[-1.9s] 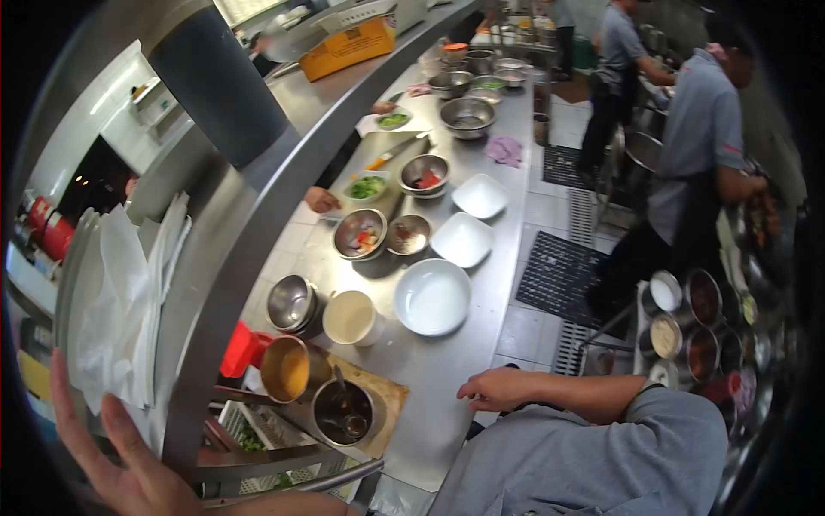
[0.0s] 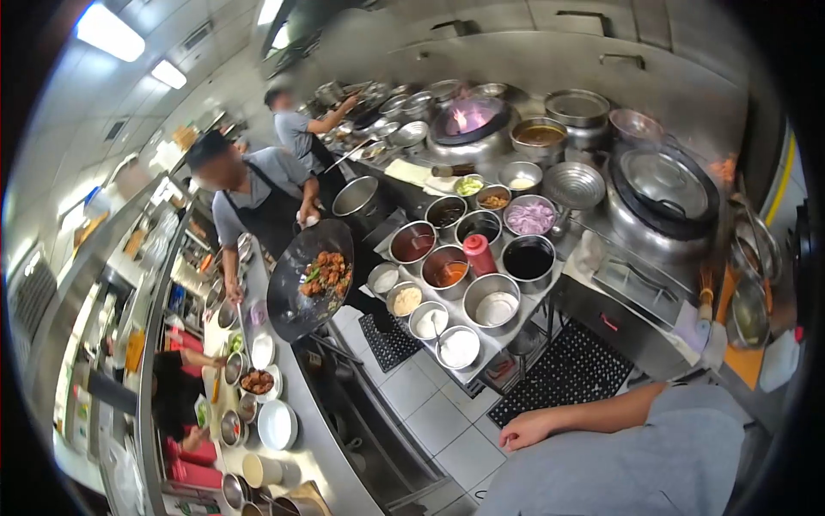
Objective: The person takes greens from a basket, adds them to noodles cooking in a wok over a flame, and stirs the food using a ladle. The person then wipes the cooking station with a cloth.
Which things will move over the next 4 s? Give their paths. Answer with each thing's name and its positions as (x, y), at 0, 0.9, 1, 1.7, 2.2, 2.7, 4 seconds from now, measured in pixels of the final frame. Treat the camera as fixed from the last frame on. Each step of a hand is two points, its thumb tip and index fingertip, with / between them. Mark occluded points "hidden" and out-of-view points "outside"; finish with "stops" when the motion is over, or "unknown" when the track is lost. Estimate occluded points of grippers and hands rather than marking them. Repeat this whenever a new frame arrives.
round white bowl: (275, 424) (275, 424) (275, 424) (275, 424) (275, 424) (275, 424) (313, 462)
right hand: (507, 451)/(502, 445) (540, 430)/(533, 428) (539, 427)/(534, 425) (521, 449)/(518, 450) (456, 487)/(454, 485) (301, 451)/(308, 451) (326, 441)/(324, 437)

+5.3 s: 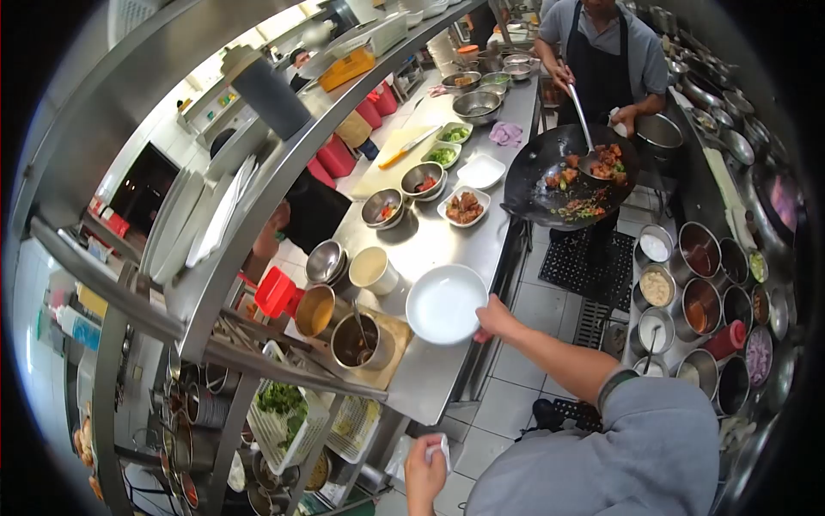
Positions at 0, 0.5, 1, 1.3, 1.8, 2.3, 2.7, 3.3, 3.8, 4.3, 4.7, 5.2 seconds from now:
round white bowl: (447, 304) (435, 248) stops
cream paper tub: (373, 270) (373, 270) (379, 283) (407, 297) stops
white paper napkin: (440, 451) (445, 504) (440, 492) (437, 485) (433, 474) (475, 480) (492, 507) (486, 510) outside outside outside hidden
left hand: (438, 449)/(438, 444) (447, 505)/(444, 497) (485, 499)/(485, 495) (472, 495)/(474, 494) (421, 466)/(420, 471) (467, 473)/(467, 474) (501, 510)/(497, 513) outside outside outside outside outside
right hand: (481, 313)/(481, 306) (456, 253)/(477, 240) (397, 298)/(399, 294) (428, 320)/(427, 308) (514, 489)/(513, 476) (549, 503)/(556, 487) outside/(594, 508) outside/(601, 515) outside outside outside outside

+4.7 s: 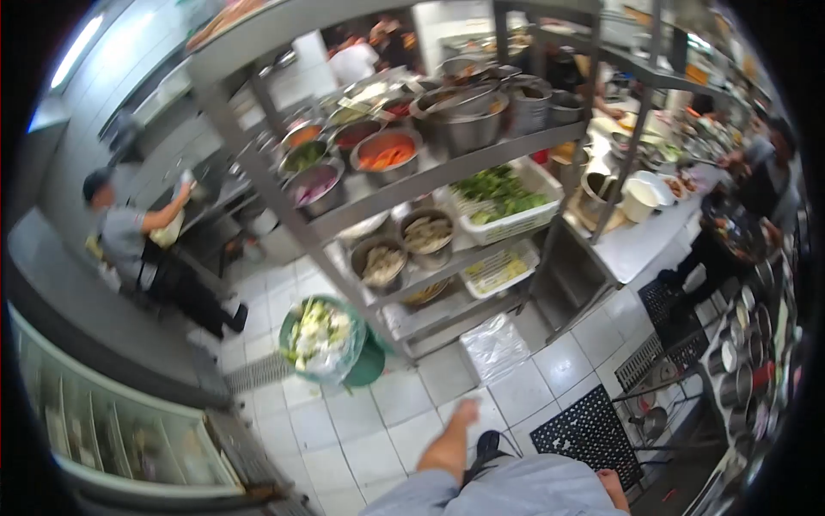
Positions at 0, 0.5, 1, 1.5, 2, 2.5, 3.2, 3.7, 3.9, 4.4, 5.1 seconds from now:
left hand: (479, 401)/(479, 409) (483, 401)/(478, 404) (519, 454)/(512, 453) (510, 466)/(501, 468) (574, 411)/(569, 410) (588, 402)/(582, 402) (529, 461)/(520, 462) (482, 443)/(478, 445) (466, 425)/(464, 423) (435, 457)/(434, 459) (387, 425)/(384, 422)
right hand: (594, 475)/(594, 477) (598, 489)/(596, 492) (621, 502)/(620, 504) (644, 486)/(642, 486) (663, 473)/(662, 472) (669, 482)/(667, 482) (664, 462)/(661, 463) (623, 490)/(624, 486) (609, 482)/(608, 481) (600, 484)/(599, 486) (577, 487)/(576, 491)

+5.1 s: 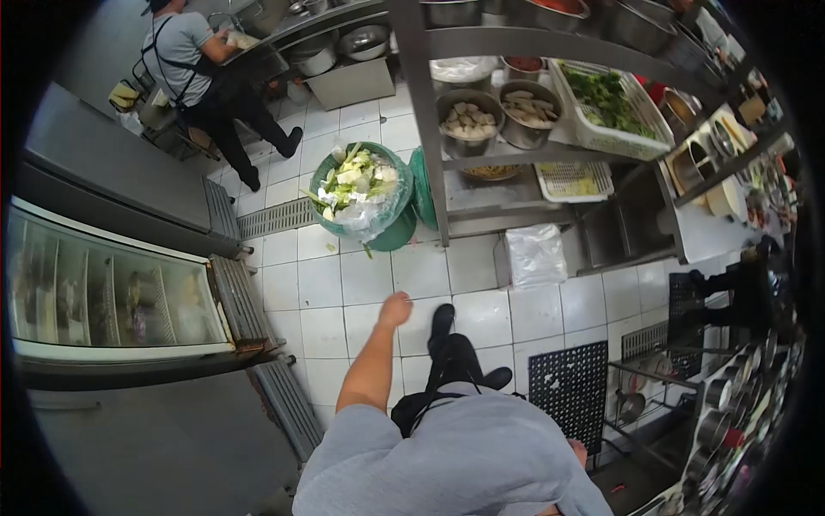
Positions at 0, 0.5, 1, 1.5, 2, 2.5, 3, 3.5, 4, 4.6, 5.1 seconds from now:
left hand: (411, 304)/(408, 300) (354, 184)/(354, 175) (336, 213)/(340, 208) (376, 279)/(379, 277) (499, 347)/(493, 344) (567, 364)/(566, 361) (638, 388)/(632, 383) (656, 455)/(656, 448) outside outside outside
right hand: (568, 440)/(564, 444) (533, 415)/(530, 419) (516, 406)/(514, 410) (507, 403)/(504, 404) (528, 467)/(523, 465) outside outside unknown

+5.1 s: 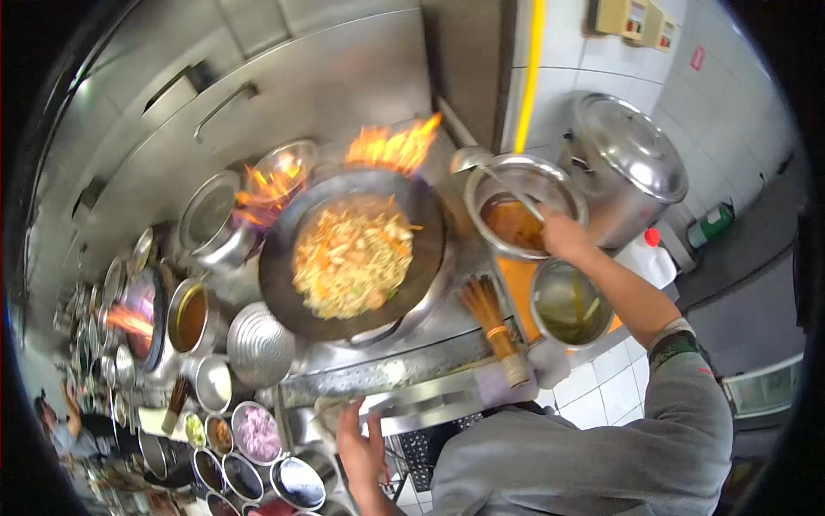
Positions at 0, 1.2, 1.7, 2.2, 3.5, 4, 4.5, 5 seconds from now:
steel ladle with wooden grip: (518, 193) (426, 254) (428, 254) (429, 250) (486, 242) (401, 285) (430, 256) (436, 259)
black wok: (352, 254) (348, 262) (343, 257) (342, 258) (331, 274) (329, 269) (333, 269) (350, 295)
stir-fried noodles: (352, 259) (343, 261) (341, 260) (337, 258) (321, 286) (329, 269) (328, 268) (321, 234)
left hand: (374, 417)/(363, 404) (396, 358)/(392, 359) (401, 367)/(396, 365) (401, 370)/(396, 368) (382, 356)/(376, 355) (376, 352)/(357, 335) (382, 343)/(370, 340) (402, 391)/(396, 393)
right hand: (545, 232)/(547, 210) (481, 266)/(452, 253) (486, 268)/(453, 252) (493, 267)/(460, 251) (562, 257)/(527, 237) (456, 310)/(430, 285) (492, 269)/(457, 256) (503, 280)/(470, 264)

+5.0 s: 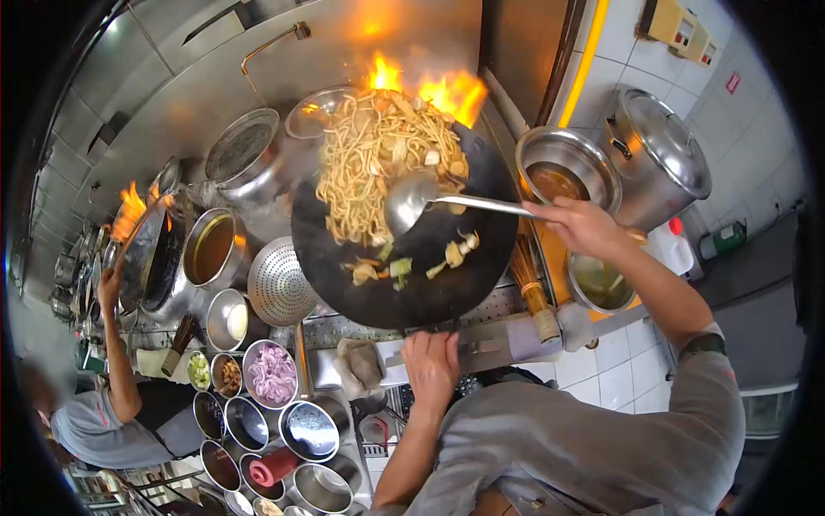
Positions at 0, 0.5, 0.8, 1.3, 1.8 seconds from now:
steel ladle with wooden grip: (490, 204) (491, 205) (508, 217) (547, 153) (562, 159)
black wok: (405, 226) (401, 222) (393, 196) stops
stir-fried noodles: (384, 161) (381, 156) (394, 212) (396, 201) (396, 201)
left hand: (451, 326)/(444, 328) (453, 329)/(447, 328) (437, 272)/(430, 271) (400, 338)/(384, 323) (422, 382)/(405, 376)
right hand: (557, 227)/(531, 206) (559, 228)/(532, 207) (565, 264)/(549, 231) (583, 207)/(577, 176) (606, 188)/(595, 164)

